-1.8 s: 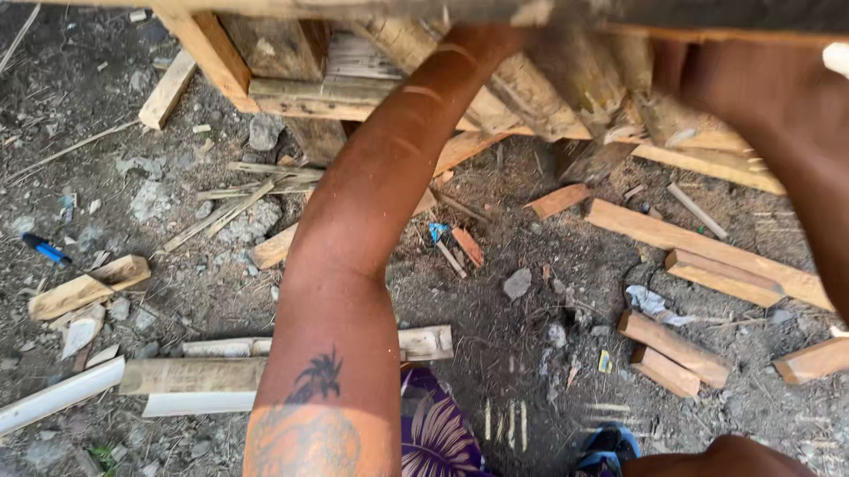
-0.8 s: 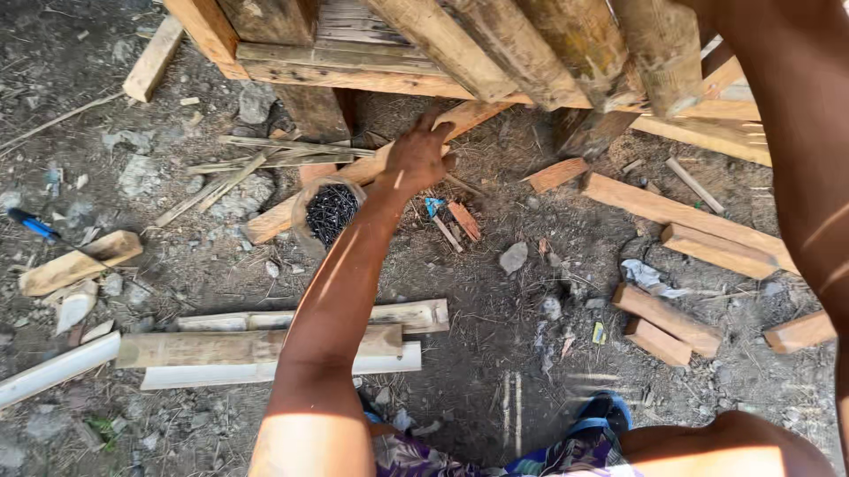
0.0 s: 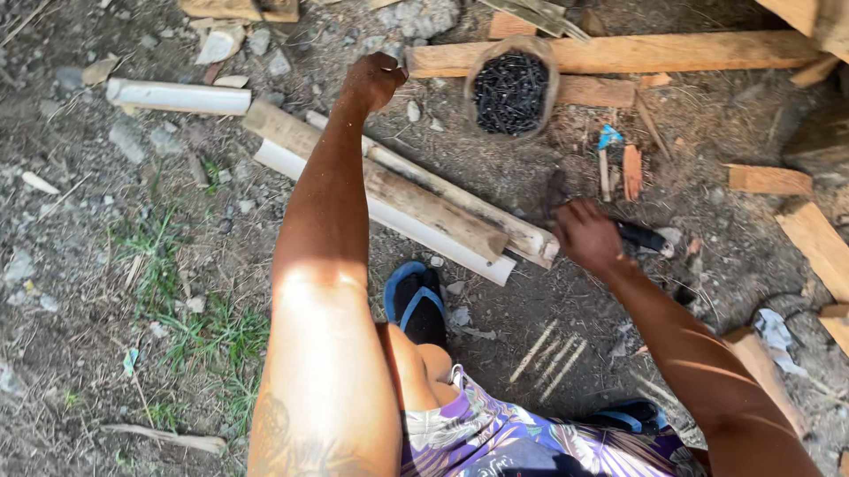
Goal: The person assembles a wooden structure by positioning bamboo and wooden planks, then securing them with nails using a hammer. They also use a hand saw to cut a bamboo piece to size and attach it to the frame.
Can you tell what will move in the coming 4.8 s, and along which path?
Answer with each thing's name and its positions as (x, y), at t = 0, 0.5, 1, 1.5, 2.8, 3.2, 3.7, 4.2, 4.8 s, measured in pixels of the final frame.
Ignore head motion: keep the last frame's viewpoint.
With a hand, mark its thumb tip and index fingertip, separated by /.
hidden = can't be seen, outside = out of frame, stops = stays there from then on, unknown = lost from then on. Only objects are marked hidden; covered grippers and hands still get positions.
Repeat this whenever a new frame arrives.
claw hammer with black grip: (634, 235) (616, 216) stops
tan split bamboo slat: (378, 182) (345, 162) (402, 86) outside outside outside outside (367, 50) (361, 57)
left hand: (403, 74)/(394, 71) (337, 125)/(340, 120) (337, 74)/(331, 73) outside outside outside outside (295, 36)/(288, 25) (264, 9)/(266, 2)
right hand: (555, 225)/(562, 215) (423, 225)/(431, 187) (496, 208)/(523, 166) (676, 62)/outside (643, 151)/(646, 142) (609, 161)/(617, 151) (572, 75)/(612, 2) (406, 120)/(425, 65) (329, 44)/(329, 38)

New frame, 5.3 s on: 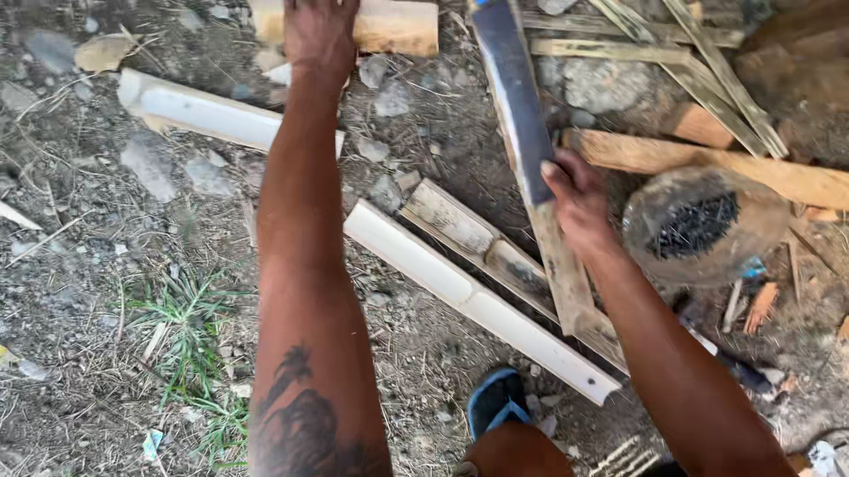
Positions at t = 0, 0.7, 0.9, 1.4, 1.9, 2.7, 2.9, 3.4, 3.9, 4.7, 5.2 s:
green split bamboo slat: (511, 268) (511, 268) (511, 268) (511, 268) (536, 299) (752, 186) (800, 169) outside outside outside outside
machete with blue handle: (515, 93) (661, 251) (757, 370) (834, 394) (740, 360) outside outside outside outside outside outside
short wooden block: (418, 124) (487, 229) (520, 238) stops
right hand: (543, 164)/(538, 161) (644, 264)/(637, 254) (753, 331)/(738, 315) (702, 392)/(698, 346) (662, 366)/(671, 354) (804, 369)/(826, 354) (831, 358)/outside outside outside (842, 399)/outside (808, 383)/(816, 388)

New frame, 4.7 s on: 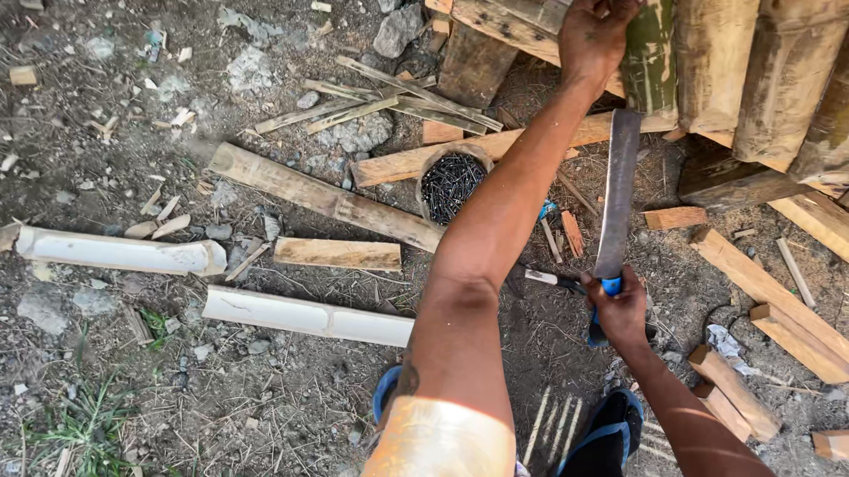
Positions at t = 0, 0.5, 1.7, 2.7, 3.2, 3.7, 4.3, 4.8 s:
green split bamboo slat: (650, 40) (652, 28) (619, 47) (572, 47) (569, 49) (566, 50) (386, 123) (531, 93)
machete with blue handle: (617, 209) (594, 217) (537, 233) (526, 226) (528, 235) (529, 229) (506, 142) (623, 111)
left hand: (638, 5)/outside outside outside (548, 0)/outside unknown
right hand: (583, 279)/(598, 281) (568, 281)/(580, 284) (523, 281)/(538, 284) (504, 289)/(508, 283) (509, 294)/(516, 292) (507, 292)/(514, 292) (543, 231)/(564, 210) (558, 192)/(590, 178)

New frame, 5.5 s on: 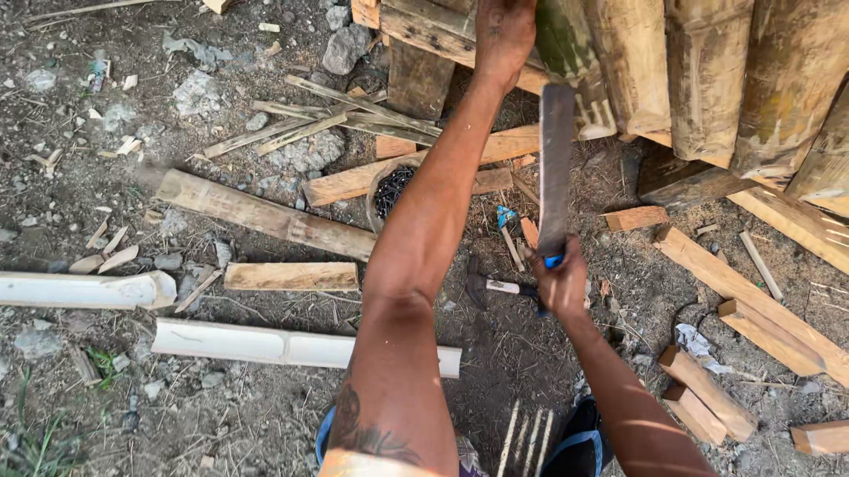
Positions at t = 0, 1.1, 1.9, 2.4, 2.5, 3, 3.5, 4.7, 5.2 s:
green split bamboo slat: (568, 40) (276, 168) (527, 61) (553, 36) (557, 34) (584, 27) (576, 37) hidden (18, 408)
machete with blue handle: (554, 183) (461, 147) (575, 191) (549, 224) (544, 226) (550, 228) (554, 230) (493, 258) (316, 249)
left hand: outside (343, 195)/(368, 148) (502, 12)/(490, 7) outside outside outside (578, 52)/outside unknown
right hand: (525, 251)/(551, 243) (490, 228)/(516, 219) (522, 255)/(543, 256) (522, 280)/(543, 284) (519, 280)/(540, 283) (518, 281)/(534, 285) (518, 278)/(536, 286) (483, 290)/(487, 280) (361, 306)/(358, 286)

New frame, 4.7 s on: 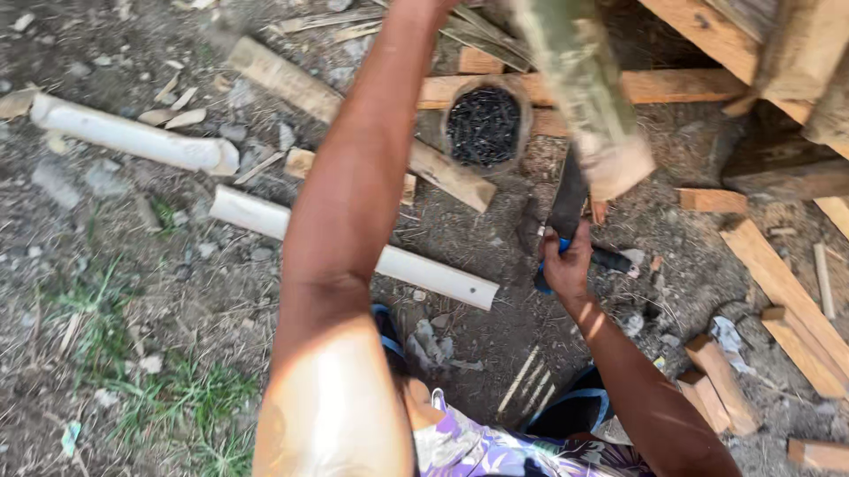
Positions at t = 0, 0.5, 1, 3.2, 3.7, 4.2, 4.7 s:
green split bamboo slat: hidden (122, 239) (117, 239) hidden outside (714, 1) outside
machete with blue handle: (569, 201) (389, 156) (335, 165) (515, 215) (550, 207) (646, 172) (636, 173)
right hand: (548, 233)/(556, 223) (422, 222)/(423, 202) (369, 210)/(375, 197) (527, 270)/(536, 266) (559, 277)/(564, 275) (622, 250)/(624, 251) (649, 235)/(662, 244)

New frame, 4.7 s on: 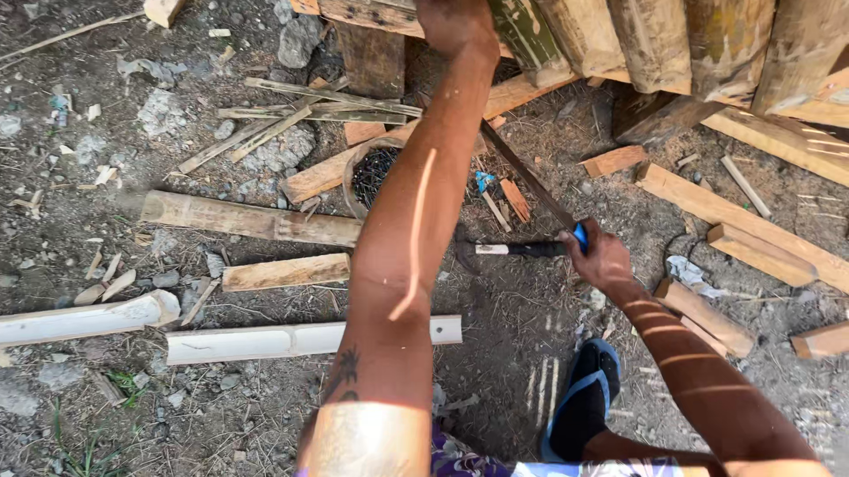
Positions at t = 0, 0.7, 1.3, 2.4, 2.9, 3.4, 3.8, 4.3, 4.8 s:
green split bamboo slat: (527, 29) (527, 8) (530, 20) (250, 371) (254, 382) (270, 295) outside (189, 465) (202, 441)
machete with blue handle: (535, 186) (583, 167) (582, 187) (317, 265) (293, 259) (253, 229) (244, 242) (209, 155) (223, 181)
left hand: outside/(444, 1) (509, 2)/outside outside (300, 321)/(265, 302) (291, 331)/(255, 291) (268, 323)/(264, 311) (266, 315)/(267, 316) (250, 326)/(250, 318) (255, 313)/(256, 309)
right hand: (566, 236)/(583, 239) (618, 220)/(644, 211) (615, 247)/(635, 245) (366, 307)/(368, 291) (342, 295)/(341, 274) (317, 274)/(311, 250) (300, 272)/(302, 255) (244, 236)/(240, 209) (283, 227)/(277, 217)

